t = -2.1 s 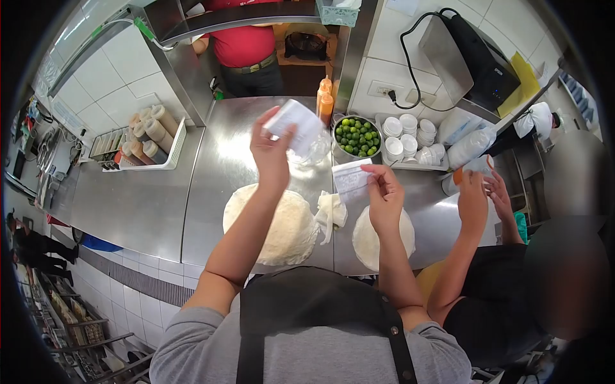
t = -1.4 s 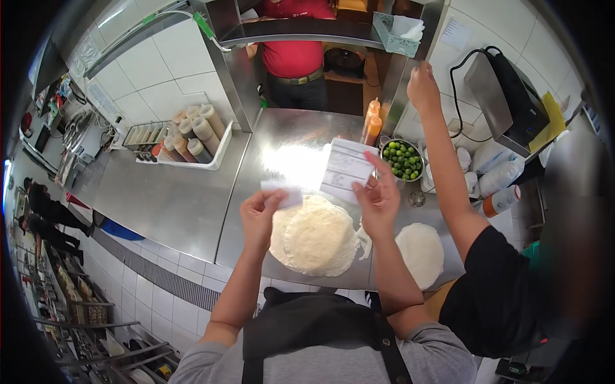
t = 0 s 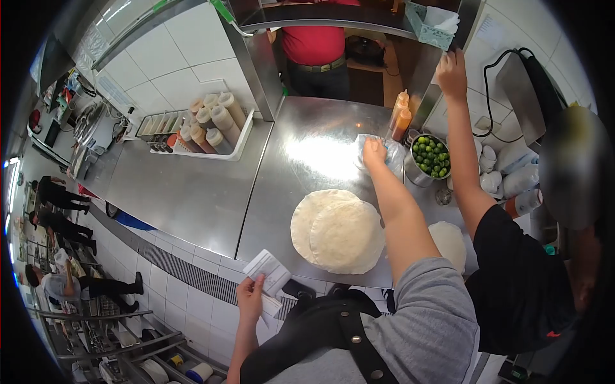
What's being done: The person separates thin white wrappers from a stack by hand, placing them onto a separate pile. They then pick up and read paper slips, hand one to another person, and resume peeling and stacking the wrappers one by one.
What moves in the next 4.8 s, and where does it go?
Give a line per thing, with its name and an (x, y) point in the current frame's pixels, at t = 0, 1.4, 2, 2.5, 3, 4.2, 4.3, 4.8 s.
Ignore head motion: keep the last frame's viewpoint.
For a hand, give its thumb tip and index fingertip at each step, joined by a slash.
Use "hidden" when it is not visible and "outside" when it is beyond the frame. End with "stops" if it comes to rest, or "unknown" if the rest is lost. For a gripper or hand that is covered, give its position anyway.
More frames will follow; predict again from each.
white printed paper slip: (268, 271) (312, 252) (316, 253) (322, 256) (319, 251) (335, 232) (334, 232) (375, 219)
white printed paper slip: (270, 307) (300, 291) (302, 291) (307, 292) (309, 290) (325, 272) (324, 271) (358, 263)
left hand: (262, 276)/(265, 273) (304, 255)/(307, 255) (308, 258)/(311, 258) (314, 260)/(316, 260) (313, 256)/(314, 257) (330, 236)/(330, 239) (329, 236)/(329, 238) (365, 227)/(368, 220)
right hand: (369, 148)/(370, 142) (380, 165)/(382, 163) (381, 172)/(381, 176) (390, 169)/(390, 172) (424, 104)/(423, 96) (436, 100)/(445, 110) (424, 112)/(433, 120) (390, 216)/(389, 210)

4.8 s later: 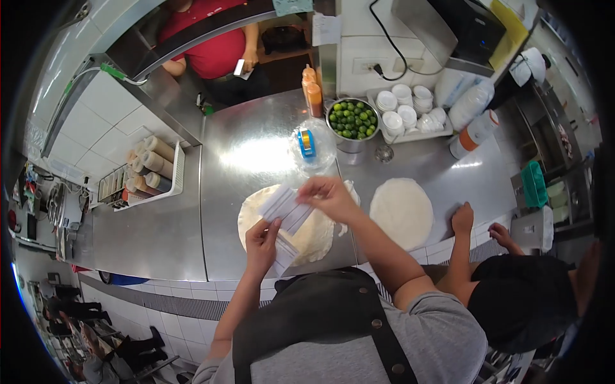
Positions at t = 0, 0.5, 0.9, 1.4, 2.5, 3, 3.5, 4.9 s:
white printed paper slip: (286, 208) (454, 115) (434, 112) (283, 221) (286, 234) (290, 234) (290, 235) (350, 210)
white printed paper slip: (283, 255) (315, 266) (309, 263) (286, 259) (282, 272) (285, 271) (285, 272) (326, 240)
left hand: (277, 219)/(281, 211) (323, 232)/(327, 228) (317, 229)/(315, 214) (280, 219)/(285, 219) (285, 234)/(288, 236) (287, 235)/(291, 235) (289, 236)/(292, 238) (349, 201)/(350, 190)
right hand: (301, 200)/(298, 194) (469, 128)/(470, 125) (452, 120)/(455, 116) (312, 169)/(311, 165) (307, 146)/(309, 147) (308, 157)/(309, 161) (317, 154)/(320, 157) (346, 190)/(342, 180)

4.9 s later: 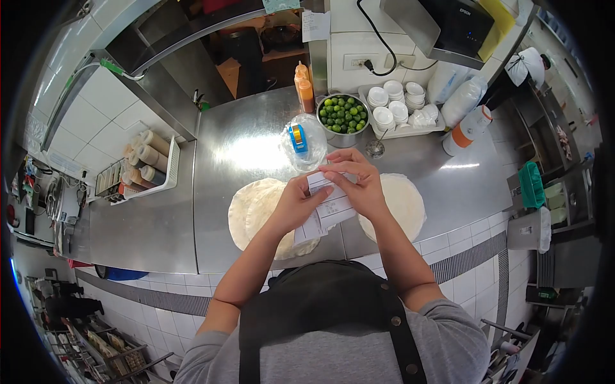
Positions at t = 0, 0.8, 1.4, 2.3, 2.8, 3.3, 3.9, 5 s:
white printed paper slip: (332, 199) (329, 201) (440, 77) (451, 62) (451, 63) (450, 63) (445, 64) (437, 62)
white printed paper slip: (307, 228) (306, 232) (279, 245) (287, 256) (287, 259) (288, 262) (286, 268) (214, 240)
left hand: (331, 190)/(333, 179) (328, 193)/(330, 184) (295, 213)/(297, 205) (302, 227)/(305, 220) (305, 228)/(308, 222) (302, 234)/(306, 227) (303, 240)/(305, 234) (202, 233)/(191, 218)
right hand: (327, 178)/(323, 168) (332, 183)/(332, 177) (452, 74)/(450, 72) (456, 58)/(459, 58) (455, 55)/(470, 63) (453, 47)/(465, 54) (452, 54)/(455, 51) (213, 257)/(204, 230)

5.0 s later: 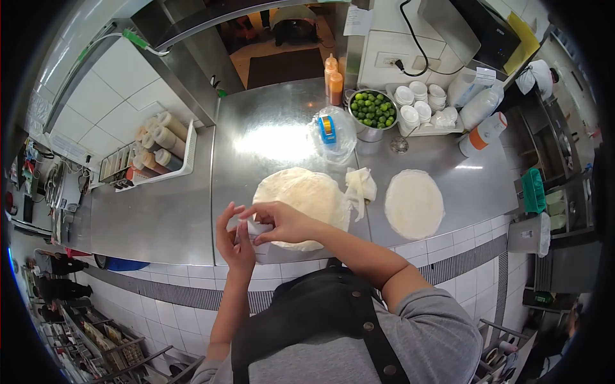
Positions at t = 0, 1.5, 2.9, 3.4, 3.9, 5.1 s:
white printed paper slip: (256, 228) (100, 333) hidden hidden hidden hidden
left hand: (243, 221)/(231, 203) (105, 336)/(105, 339) (83, 315)/(85, 316) (117, 303)/(118, 300) (162, 281)/(165, 278) (301, 236)/(303, 241)
right hand: (254, 247)/(241, 217) (94, 331)/(94, 331) (89, 290)/(88, 285) (172, 328)/(175, 328) (208, 364)/(212, 365) (361, 355)/(363, 356)

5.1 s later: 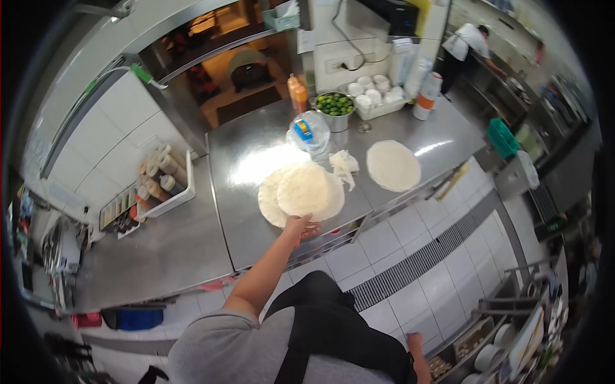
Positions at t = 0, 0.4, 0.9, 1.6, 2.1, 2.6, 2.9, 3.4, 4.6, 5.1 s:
thin round white wrapper: (305, 190) (305, 194) (296, 185) (302, 176) (299, 174) (300, 169) (304, 170) (300, 172) (302, 169) (304, 165)
left hand: (308, 212)/(311, 218) (281, 199)/(280, 199) (284, 172)/(286, 174) (299, 171)/(297, 165) (298, 172)/(294, 169) (290, 163)/(289, 160) (299, 161)/(301, 161) (294, 157)/(295, 158) (289, 151)/(289, 152) (293, 149)/(295, 152)
right hand: (405, 334)/(407, 336) (385, 192)/(384, 187) (293, 172)/(294, 173) (300, 165)/(300, 167) (303, 163)/(306, 166) (306, 159)/(309, 161) (300, 157)/(312, 162) (301, 158)/(308, 161) (305, 148)/(311, 152) (299, 155)/(307, 155)

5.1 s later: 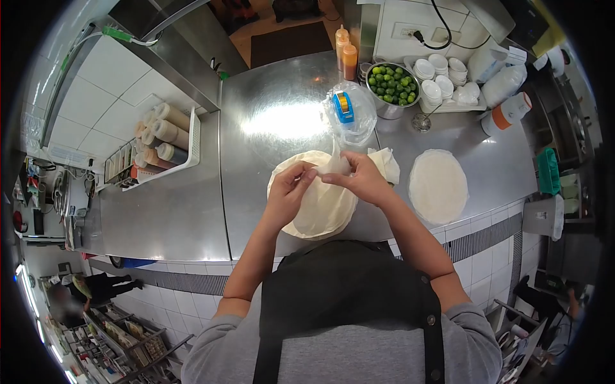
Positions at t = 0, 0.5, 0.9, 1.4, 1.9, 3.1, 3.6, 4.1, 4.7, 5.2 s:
thin round white wrapper: (329, 187) (320, 198) (327, 184) (322, 181) (309, 167) (319, 166) (318, 188) (323, 169) (317, 182) (321, 167)
left hand: (315, 173)/(318, 175) (329, 185)/(324, 187) (323, 175)/(316, 183) (317, 173)/(303, 168) (317, 167)/(308, 157) (324, 172)/(317, 162) (313, 175)/(312, 170) (315, 164)/(313, 150) (307, 168)/(312, 154) (299, 158)/(300, 147)
right hand: (323, 180)/(336, 172) (329, 179)/(342, 188) (327, 170)/(339, 173) (333, 167)/(356, 178) (322, 161)/(339, 152) (325, 169)/(340, 177) (321, 169)/(326, 170) (333, 154)/(336, 153) (328, 161)/(334, 160) (339, 153)/(354, 159)

